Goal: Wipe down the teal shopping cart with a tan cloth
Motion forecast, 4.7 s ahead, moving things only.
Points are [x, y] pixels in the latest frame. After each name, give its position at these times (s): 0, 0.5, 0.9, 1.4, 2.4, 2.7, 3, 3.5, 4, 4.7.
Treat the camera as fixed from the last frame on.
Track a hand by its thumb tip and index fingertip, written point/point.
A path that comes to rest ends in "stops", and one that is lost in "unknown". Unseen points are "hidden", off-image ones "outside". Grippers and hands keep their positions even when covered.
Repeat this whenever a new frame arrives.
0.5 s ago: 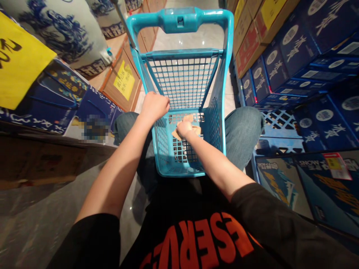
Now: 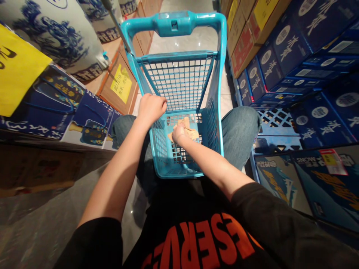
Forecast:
tan cloth: [186, 131] [184, 128] [182, 126] [180, 132] [177, 128] [181, 128] [178, 129] [181, 129] [184, 127] [185, 128]

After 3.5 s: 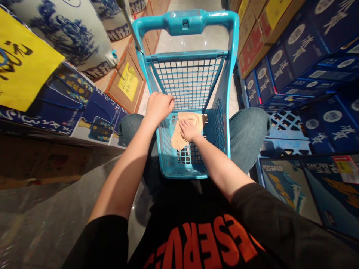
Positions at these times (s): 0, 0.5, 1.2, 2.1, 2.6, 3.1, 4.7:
tan cloth: [186, 129] [189, 127] [190, 128] [189, 127] [189, 125] [191, 125] [187, 137]
left hand: [172, 101]/[176, 103] [172, 101]/[176, 103] [172, 101]/[174, 101] [172, 101]/[174, 102] [172, 101]/[175, 103] [172, 102]/[175, 104] [180, 96]/[185, 96]
right hand: [181, 131]/[180, 122] [178, 130]/[184, 120] [177, 126]/[182, 118] [175, 134]/[179, 125] [178, 133]/[179, 123] [183, 129]/[189, 119] [187, 151]/[182, 144]

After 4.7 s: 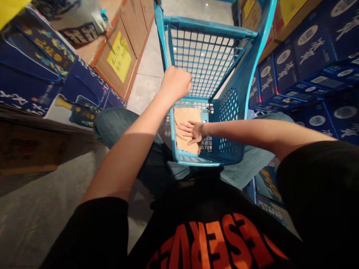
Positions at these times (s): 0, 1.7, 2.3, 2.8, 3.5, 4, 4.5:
tan cloth: [187, 129] [182, 125] [185, 114] [186, 106] [183, 109] [186, 104] [185, 102]
left hand: [190, 84]/[193, 85] [185, 63]/[191, 66] [194, 67]/[199, 67] [192, 67]/[196, 68] [193, 68]/[195, 69] [192, 66]/[191, 72] [191, 67]/[191, 73]
right hand: [187, 144]/[181, 137] [183, 114]/[186, 119] unknown

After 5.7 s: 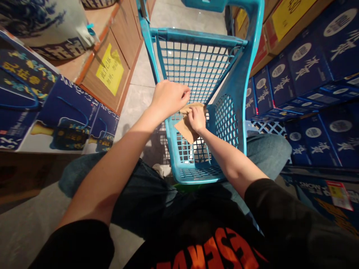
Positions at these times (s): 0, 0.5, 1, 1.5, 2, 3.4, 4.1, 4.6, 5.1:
tan cloth: [188, 123] [189, 122] [185, 124] [191, 122] [192, 121] hidden [177, 114] [182, 114] [176, 123]
left hand: [188, 93]/[191, 99] [188, 93]/[190, 99] [188, 94]/[190, 100] [187, 92]/[190, 96] [187, 93]/[191, 87] [167, 81]/[171, 65] [173, 88]/[182, 78] [174, 88]/[181, 80] [176, 88]/[183, 82]
right hand: [189, 112]/[188, 110] [179, 124]/[179, 114] [182, 113]/[182, 116] [180, 121]/[184, 111] [182, 119]/[186, 110] unknown

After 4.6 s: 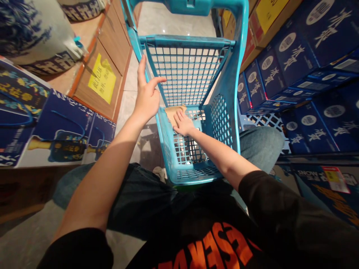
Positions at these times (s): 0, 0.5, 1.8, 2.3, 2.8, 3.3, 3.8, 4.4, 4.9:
tan cloth: [176, 116] [171, 126] [180, 124] [188, 119] [184, 122] [180, 126] stops
left hand: [162, 92]/[169, 84] [164, 92]/[170, 85] [166, 93]/[175, 86] [167, 91]/[173, 86] [167, 97]/[176, 88] [164, 92]/[171, 86] [166, 90]/[169, 86] [166, 91]/[169, 86] [164, 94]/[170, 86]
right hand: [172, 129]/[171, 118] [170, 122]/[164, 116] [186, 119]/[182, 117] [186, 118]/[185, 119] unknown

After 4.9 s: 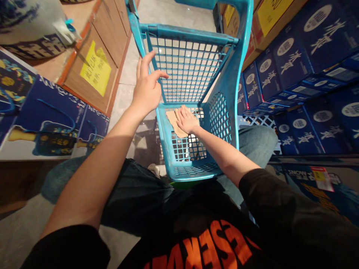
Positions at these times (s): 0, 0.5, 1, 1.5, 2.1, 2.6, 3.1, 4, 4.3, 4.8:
tan cloth: [179, 122] [183, 118] [180, 117] [180, 117] [173, 119] [176, 126] [187, 152] [185, 141] [185, 141] hidden
left hand: [165, 88]/[172, 81] [166, 89]/[173, 81] [163, 97]/[176, 81] [163, 97]/[177, 81] [162, 96]/[176, 79] [164, 96]/[176, 85] [156, 83]/[164, 81] [157, 76]/[166, 77] [166, 78]/[163, 73] unknown
right hand: [179, 119]/[181, 109] [181, 116]/[188, 107] [176, 117]/[182, 107] [178, 116]/[186, 107] [171, 117]/[170, 108] [168, 125]/[163, 116] [184, 148]/[182, 149] [177, 137]/[168, 129] [177, 117]/[172, 113] [187, 72]/[181, 79]

